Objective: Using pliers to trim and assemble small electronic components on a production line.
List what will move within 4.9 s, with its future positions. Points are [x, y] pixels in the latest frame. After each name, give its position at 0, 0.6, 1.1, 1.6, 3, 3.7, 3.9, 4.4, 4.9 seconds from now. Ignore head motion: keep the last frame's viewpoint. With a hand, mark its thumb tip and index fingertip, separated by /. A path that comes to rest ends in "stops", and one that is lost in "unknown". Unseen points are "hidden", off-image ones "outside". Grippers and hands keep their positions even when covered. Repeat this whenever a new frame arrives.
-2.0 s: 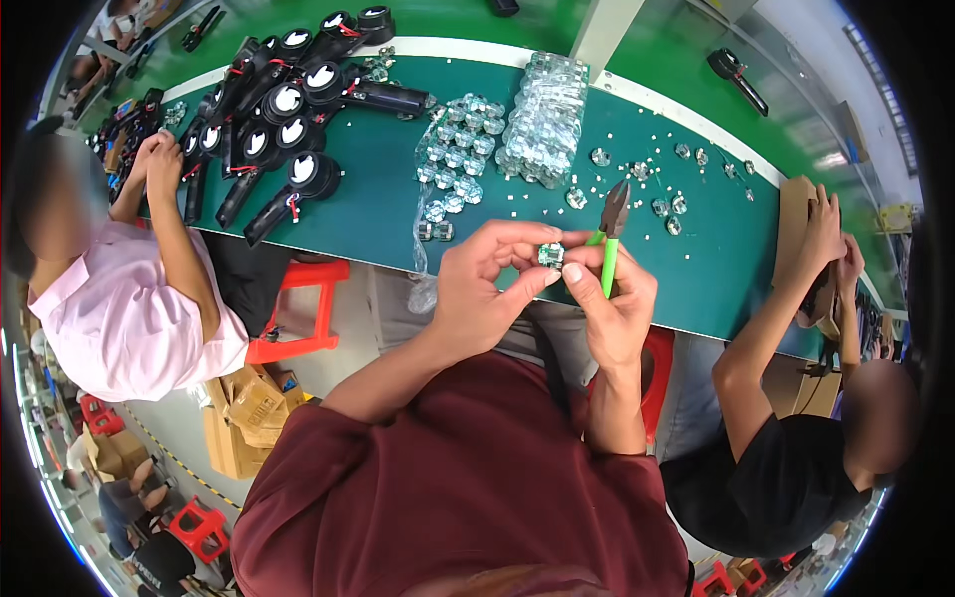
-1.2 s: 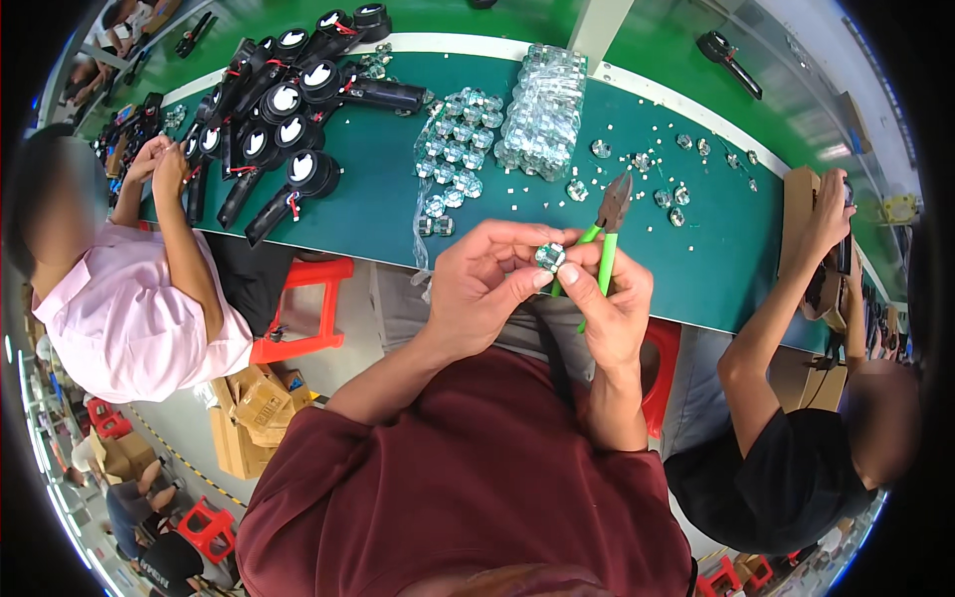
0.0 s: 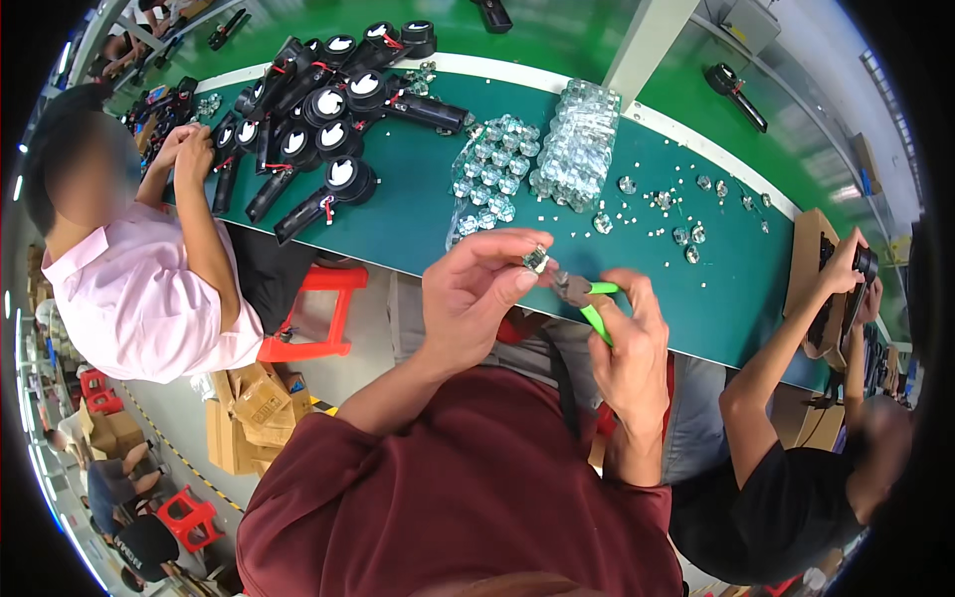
green-handled cutting pliers: [586, 296] [581, 307] [580, 309] [580, 308] [541, 361] [649, 335] [683, 273] [685, 215] [676, 227]
small round circuit board: [536, 260] [537, 276] [538, 280] [536, 280] [507, 334] [446, 298] [478, 294] [473, 275] [219, 115]
left hand: [528, 274]/[529, 247] [526, 293]/[531, 262] [528, 296]/[534, 265] [528, 294]/[534, 263] [490, 337]/[500, 316] [442, 313]/[451, 285] [469, 313]/[471, 280] [468, 299]/[458, 270] [219, 115]/[216, 112]
right hand: [599, 331]/[588, 296] [596, 341]/[588, 308] [596, 348]/[588, 310] [604, 341]/[594, 309] [536, 379]/[550, 367] [620, 333]/[622, 316] [660, 280]/[662, 268] [673, 225]/[679, 229] [669, 238]/[677, 231]

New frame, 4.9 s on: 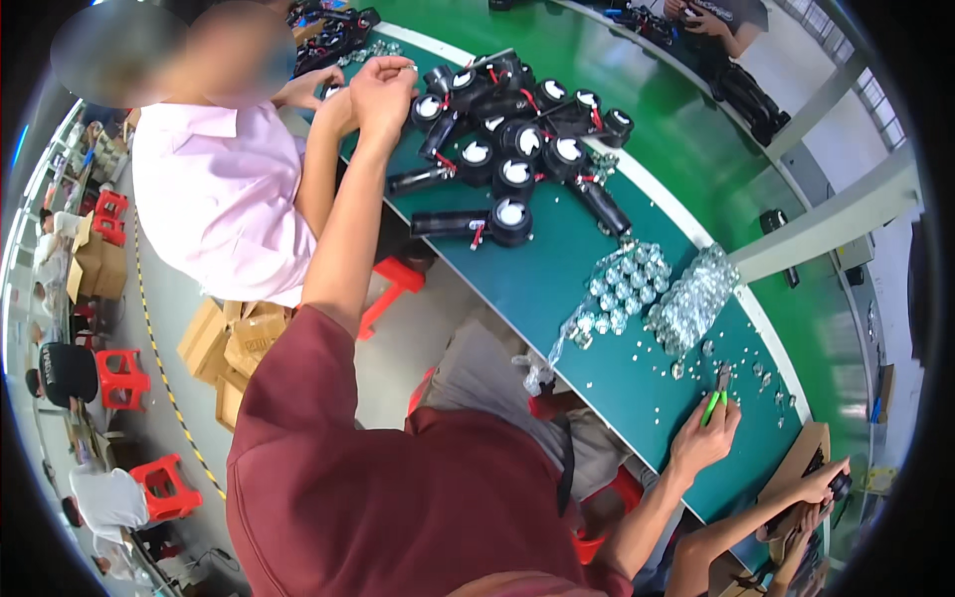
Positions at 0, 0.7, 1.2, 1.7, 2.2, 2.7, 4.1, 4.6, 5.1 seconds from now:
green-handled cutting pliers: [719, 394] [723, 407] [716, 399] [709, 401] [685, 436] [703, 477] [684, 490] [648, 467] [649, 460]
small round circuit board: [676, 370] [676, 370] [676, 370] [669, 374] [659, 422] [653, 438] [648, 407] [677, 440] [665, 438]
left hand: [411, 70]/[408, 64] [406, 15]/[399, 16] [629, 377]/[630, 366] [660, 380]/[670, 365] [641, 430]/[658, 401] [646, 437]/[656, 412] [633, 408]/[642, 386] [653, 449]/[671, 418] [644, 446]/[662, 420]
right hand: [710, 400]/[719, 397] [714, 412]/[723, 406] [703, 404]/[715, 397] [699, 409]/[708, 404] [665, 430]/[665, 428] [689, 477]/[690, 472] [668, 471]/[679, 465] [642, 479]/[657, 470] [646, 478]/[664, 464]

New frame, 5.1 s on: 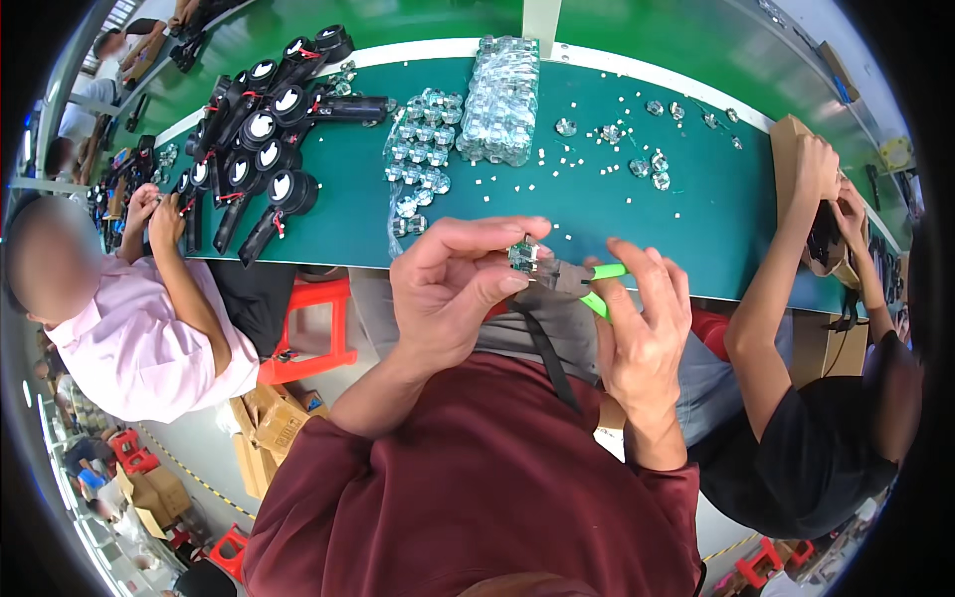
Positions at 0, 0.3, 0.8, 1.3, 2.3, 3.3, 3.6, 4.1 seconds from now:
green-handled cutting pliers: [583, 284] [580, 285] [564, 292] [549, 297] [496, 351] [503, 342] [500, 341] [498, 360]
small round circuit board: [524, 255] [520, 250] [508, 252] [485, 266] [431, 336] [439, 329] [435, 326] [418, 352]
left hand: [518, 282]/[511, 237] [517, 280]/[513, 234] [507, 276]/[503, 229] [485, 284]/[483, 242] [446, 340]/[440, 314] [446, 337]/[446, 306] [444, 333]/[445, 301] [436, 347]/[430, 321]
right hand: [601, 304]/[602, 276] [583, 302]/[598, 279] [563, 318]/[579, 294] [548, 316]/[561, 298] [497, 371]/[507, 359] [503, 362]/[510, 351] [502, 359]/[508, 347] [507, 376]/[504, 360]

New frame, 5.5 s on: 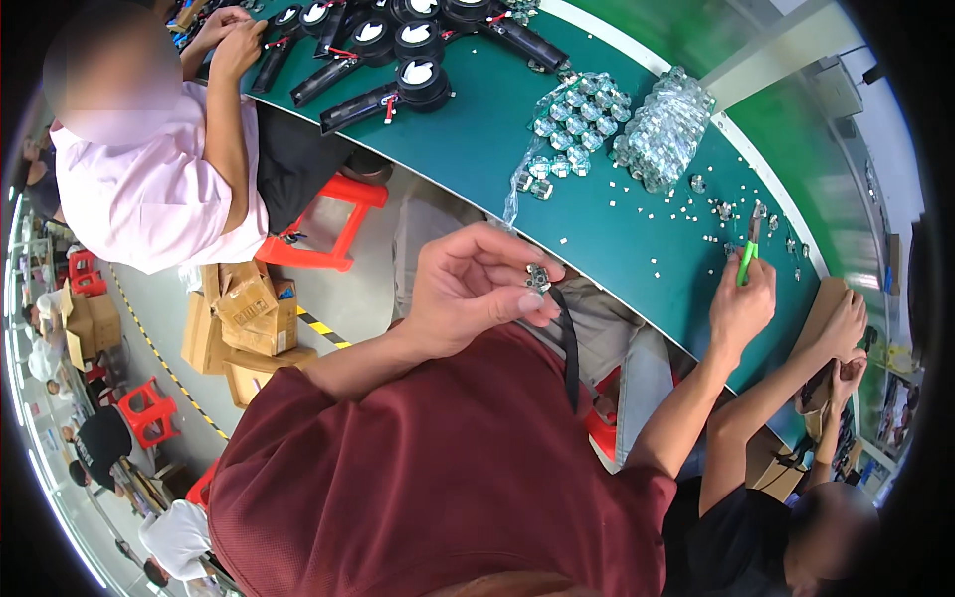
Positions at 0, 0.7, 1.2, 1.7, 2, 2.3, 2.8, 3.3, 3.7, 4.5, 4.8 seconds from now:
green-handled cutting pliers: [751, 246] [701, 297] [695, 306] [698, 294] [701, 294] [704, 285] [681, 278] [710, 287] [669, 272] [658, 264] [676, 273]
small round circuit board: [537, 278] [573, 277] [613, 288] [617, 276] [617, 277] [619, 270] [603, 264] outside hidden hidden hidden
left hand: [526, 299]/[529, 257] [568, 300]/[570, 258] [595, 304]/[605, 262] [611, 297]/[613, 254] [611, 299]/[611, 259] [613, 291]/[610, 254] [592, 268]/[603, 238] outside outside outside [535, 111]/[538, 87]
right hand: [737, 257]/[740, 251] [671, 307]/[670, 281] [630, 331]/[638, 298] [635, 315]/[639, 285] [637, 316]/[641, 287] [642, 310]/[644, 279] [633, 293]/[631, 270] [697, 289]/[702, 277] [660, 288]/[675, 275] [652, 282]/[669, 272] [667, 284]/[677, 270]

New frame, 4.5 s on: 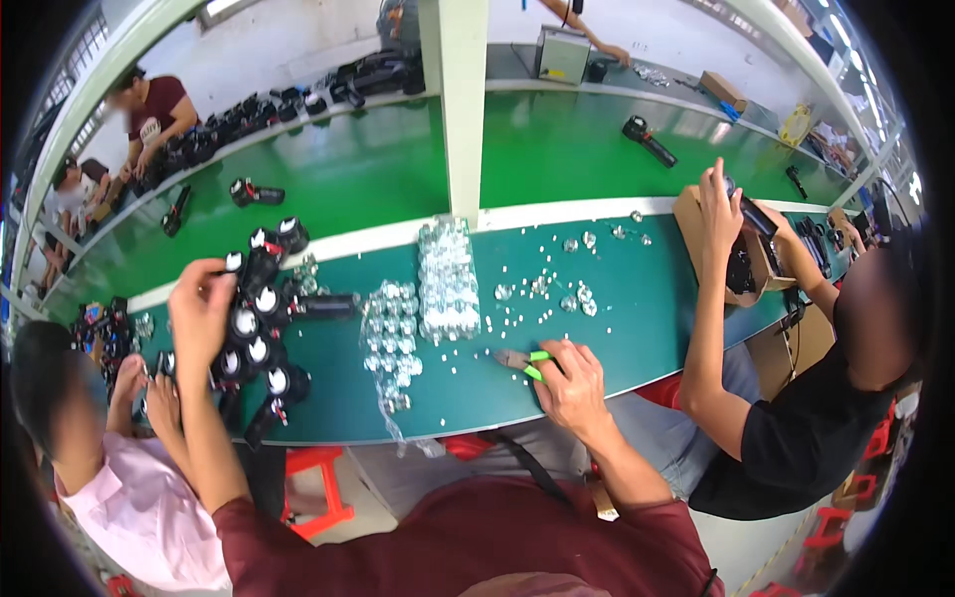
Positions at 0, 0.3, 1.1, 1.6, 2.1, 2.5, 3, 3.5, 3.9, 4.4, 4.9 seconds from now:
green-handled cutting pliers: [528, 364] [546, 357] [526, 358] [529, 356] [556, 336] [513, 317] [505, 319] [538, 346] [641, 299] [668, 270] [684, 267]
green panel of round circuit boards: [391, 337] [391, 337] [391, 337] [391, 337] [395, 337] [437, 364] [464, 373] [502, 403] [594, 323] [617, 287] [626, 291]
strip of clear plastic wrap: [388, 418] [388, 418] [388, 418] [374, 364] [377, 407] [354, 349] [354, 349] [354, 349] [354, 349] [433, 355] [478, 403]
short strip of round circuit boards: [395, 401] [395, 401] [395, 401] [395, 401] [395, 401] [395, 401] [395, 401] [395, 401] [398, 382] [543, 339] [567, 314]
left hand: [223, 280]/[218, 267] [360, 350]/[350, 332] [378, 352]/[360, 344] [365, 347]/[356, 347] [370, 351]/[367, 340] [397, 400]/[396, 383] [409, 394]/[413, 380] [459, 422]/[464, 412] [414, 403]/[389, 381] [543, 365]/[528, 336] [424, 326]/[404, 301]
right hand: [537, 378]/[540, 363] [548, 370]/[544, 356] [539, 376]/[537, 358] [541, 372]/[538, 357] [544, 351]/[544, 338] [500, 342]/[486, 335] [529, 336]/[497, 339] [541, 371]/[533, 374] [631, 312]/[628, 308] [646, 276]/[647, 274] [655, 273]/[664, 262]

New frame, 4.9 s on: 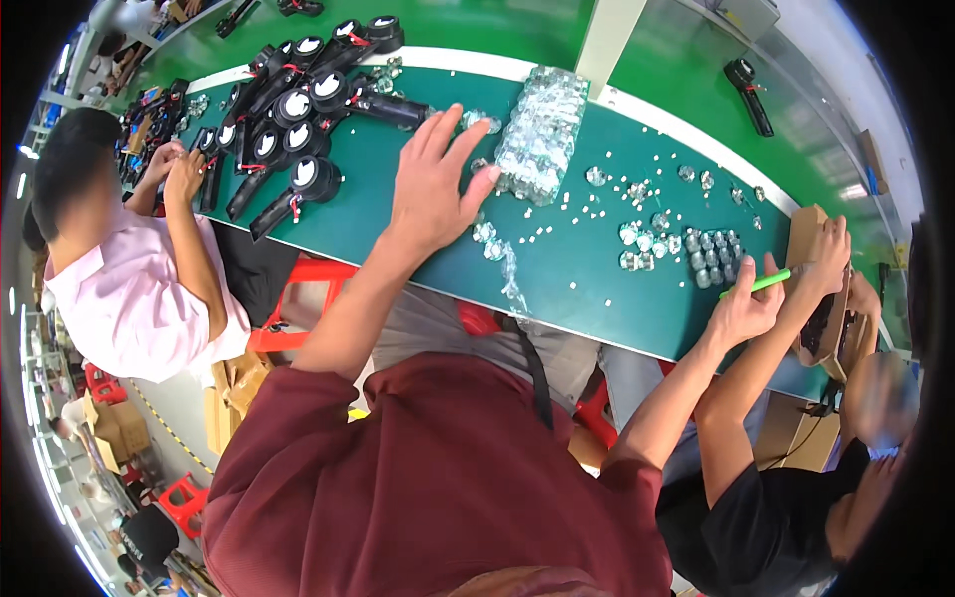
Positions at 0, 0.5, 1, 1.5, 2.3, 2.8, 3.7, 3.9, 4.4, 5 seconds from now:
green-handled cutting pliers: [779, 276] [753, 259] [688, 292] [640, 285] [667, 305] [656, 298] [658, 307] [656, 306] stops
small bunch of round circuit boards: [489, 240] [489, 240] [502, 241] [613, 261] [610, 255] [610, 255] hidden hidden hidden hidden
small bunch of round circuit boards: hidden hidden hidden hidden hidden [454, 210] [589, 258] stops
left hand: [492, 170]/[482, 135] [508, 175]/[493, 139] [497, 239]/[497, 210] [600, 274]/[601, 249] [466, 199]/[482, 166] [479, 241]/[466, 182] [559, 183]/[570, 148] [437, 106]/[418, 97] [431, 85]/[401, 56] [431, 130]/[435, 94]
right hand: [750, 260]/[763, 257] [731, 264]/[738, 246] [669, 294]/[679, 278] [620, 290]/[628, 275] [644, 300]/[651, 285] [639, 293]/[643, 279] [641, 298]/[646, 286] [641, 297]/[645, 285] [641, 303]/[641, 290] [633, 298]/[638, 291]

